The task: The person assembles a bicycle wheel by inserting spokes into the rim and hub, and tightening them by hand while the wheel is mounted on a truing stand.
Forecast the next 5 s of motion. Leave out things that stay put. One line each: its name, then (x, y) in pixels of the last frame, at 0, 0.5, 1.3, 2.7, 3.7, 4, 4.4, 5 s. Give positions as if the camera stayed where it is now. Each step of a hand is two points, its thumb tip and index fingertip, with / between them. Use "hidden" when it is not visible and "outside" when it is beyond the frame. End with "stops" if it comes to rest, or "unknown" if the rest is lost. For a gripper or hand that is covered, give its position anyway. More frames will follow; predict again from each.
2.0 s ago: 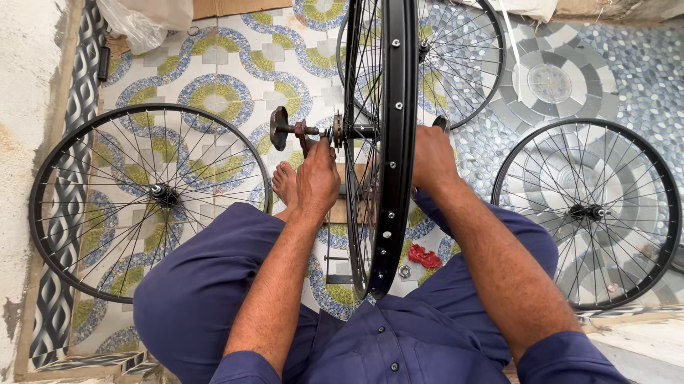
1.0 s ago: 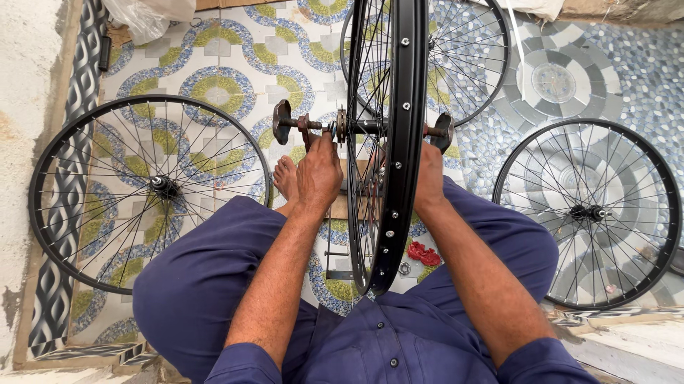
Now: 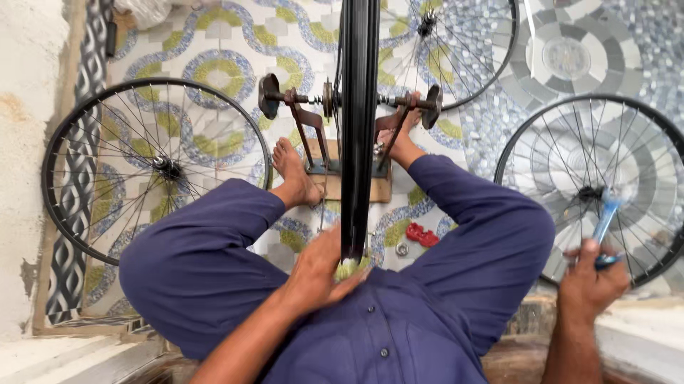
black spoked bicycle wheel: (358, 112) (360, 118) (372, 120) (395, 165) (397, 166) stops
left hand: (370, 271)/(363, 230) (348, 272)/(338, 242) (354, 268)/(350, 264) unknown
right hand: (591, 240)/(583, 249) (518, 255)/(518, 262) (537, 162)/(544, 159) (421, 122)/(398, 124) (388, 235)/(390, 227) (389, 235)/(388, 223) (391, 230)/(391, 225) (398, 224)/(397, 222)

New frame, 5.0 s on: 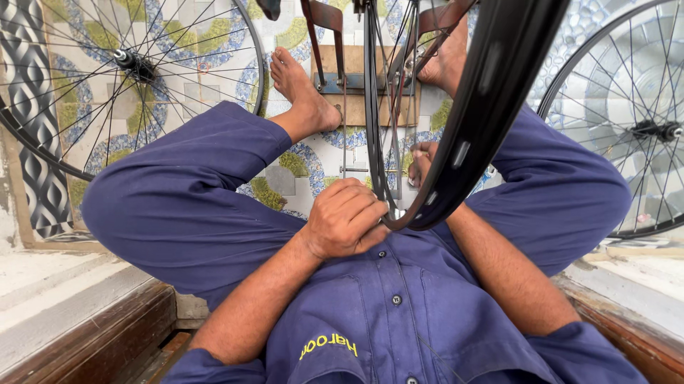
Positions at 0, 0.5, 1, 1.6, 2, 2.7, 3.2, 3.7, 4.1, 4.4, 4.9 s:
black spoked bicycle wheel: (449, 85) (449, 74) (485, 46) (475, 49) (466, 43) (466, 57) (459, 43) (446, 18) (445, 27) (446, 25) (460, 37)
round silver spoke key: hidden hidden hidden (404, 163) (407, 160) (385, 174) (383, 185) (381, 200) (387, 194) (386, 191) (406, 174)
left hand: (383, 221)/(380, 201) (384, 225)/(383, 206) (414, 155)/(399, 110) (385, 140)/(379, 122) (386, 146)/(389, 138) (385, 149)/(388, 140) (394, 184)/(394, 169) (382, 193)/(397, 183) (406, 192)/(389, 167) (396, 204)/(399, 184) (388, 158)/(389, 149)
right hand: (416, 153)/(414, 150) (398, 158)/(402, 151) (412, 153)/(417, 144) (409, 161)/(406, 150) (407, 163)/(407, 149) (390, 169)/(394, 162) (391, 216)/(400, 194) (406, 226)/(409, 217) (398, 227)/(404, 216) (417, 213)/(415, 187) (414, 180)/(410, 155)

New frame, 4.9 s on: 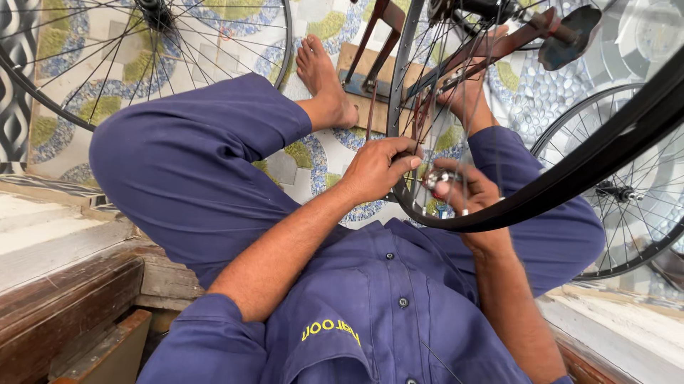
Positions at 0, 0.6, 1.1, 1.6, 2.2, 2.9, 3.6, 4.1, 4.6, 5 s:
black spoked bicycle wheel: (502, 69) (502, 70) (512, 46) (506, 43) (505, 55) (503, 75) (509, 49) (494, 85) (471, 106) (474, 110)
round silver spoke key: (436, 179) (415, 184) (427, 198) (433, 200) (420, 192) (408, 172) (419, 197) (391, 171) (433, 153) (431, 155)
left hand: (417, 162)/(416, 155) (420, 189)/(417, 174) (429, 206)/(436, 194) (424, 204)/(446, 191) (414, 182)/(424, 172) (415, 181)/(400, 165) (421, 204)/(425, 184) (420, 172)/(414, 154) (384, 219)/(388, 201) (384, 221)/(388, 201)
right hand: (438, 187)/(436, 164) (417, 208)/(421, 195) (430, 229)/(433, 219) (436, 228)/(441, 217) (419, 224)/(424, 213) (422, 227)/(430, 217) (429, 234)/(438, 221) (391, 178)/(388, 158) (429, 161)/(440, 144) (427, 162)/(436, 146)

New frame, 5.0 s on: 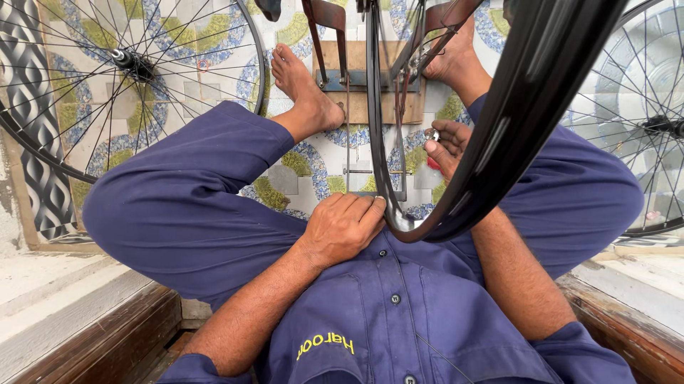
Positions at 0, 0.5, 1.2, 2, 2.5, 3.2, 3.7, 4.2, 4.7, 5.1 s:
black spoked bicycle wheel: (454, 85) (455, 84) (455, 84) (476, 64) (488, 32) (489, 36) (487, 36) (495, 36) (484, 37) (476, 40)
round silver spoke key: (432, 135) (430, 135) (398, 157) (392, 171) (391, 169) (401, 161) (397, 163) (401, 164) (403, 174) (404, 182)
left hand: (382, 221)/(381, 201) (381, 215)/(381, 198) (383, 227)/(383, 208) (388, 228)/(387, 210) (384, 217)/(377, 198) (394, 142)/(396, 129) (393, 179)/(402, 156) (397, 155)/(393, 140) (411, 156)/(396, 127) (408, 154)/(406, 142)
right hand: (428, 145)/(437, 124) (426, 145)/(435, 125) (402, 171)/(403, 146) (395, 181)/(385, 164) (383, 175)/(397, 164) (403, 163)/(403, 149) (416, 166)/(414, 157) (402, 163)/(405, 149) (407, 159)/(405, 151) (412, 176)/(404, 161)

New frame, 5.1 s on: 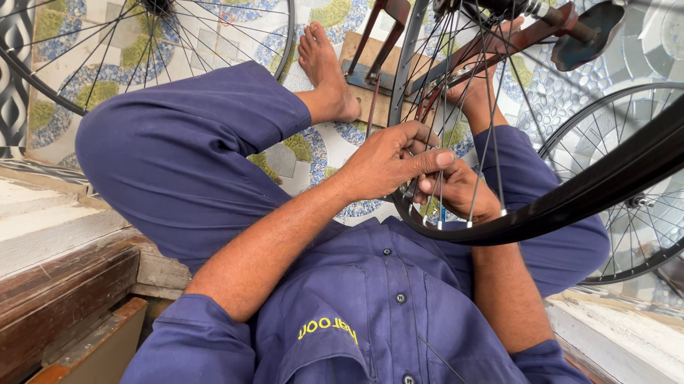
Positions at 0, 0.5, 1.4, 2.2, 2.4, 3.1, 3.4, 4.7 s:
black spoked bicycle wheel: (513, 75) (500, 91) (481, 109) (481, 109) (481, 109) (481, 109) (481, 109) (509, 78)
round silver spoke key: (411, 189) (402, 173) (447, 154) (442, 153) (441, 154) (438, 155) (434, 154) (407, 167)
left hand: (446, 159)/(434, 150) (442, 147)/(430, 122) (366, 149)/(356, 146) (350, 159)/(345, 167) (350, 161)/(346, 166) (348, 163)/(348, 162) (367, 195)/(372, 176) (411, 202)/(407, 187)
right hand: (421, 185)/(415, 170) (399, 178)/(402, 161) (437, 159)/(453, 138) (433, 158)/(450, 136) (431, 159)/(449, 138) (426, 160)/(447, 136) (424, 159)/(443, 138) (416, 175)/(421, 149)

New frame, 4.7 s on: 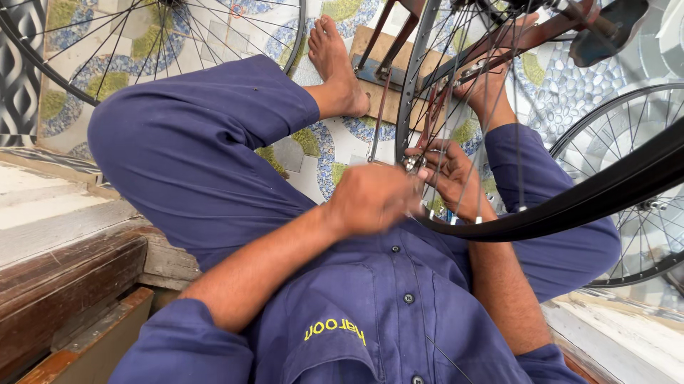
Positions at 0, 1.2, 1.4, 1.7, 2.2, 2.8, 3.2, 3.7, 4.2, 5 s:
black spoked bicycle wheel: (518, 75) (519, 59) (518, 65) (525, 64) (521, 71) (528, 75) (525, 65) (521, 55) (512, 60) (479, 104)
round silver spoke key: (413, 163) (429, 194) (433, 192) (408, 151) (421, 172) (423, 180) (424, 185) (425, 192) (426, 200) (413, 159)
left hand: (416, 198)/(413, 183) (422, 201)/(445, 195) (433, 208)/(440, 192) (417, 158)/(419, 137) (426, 184)/(423, 167) (437, 186)/(425, 156) (432, 191)/(417, 160) (430, 199)/(422, 183) (422, 204)/(443, 189) (422, 148)/(409, 109)
right hand: (421, 172)/(426, 146) (436, 226)/(439, 217) (436, 229)/(440, 221) (445, 228)/(451, 218) (439, 233)/(450, 220) (429, 224)/(435, 217) (429, 225)/(433, 220) (432, 229)/(435, 224) (439, 239)/(447, 226) (410, 174)/(419, 147)

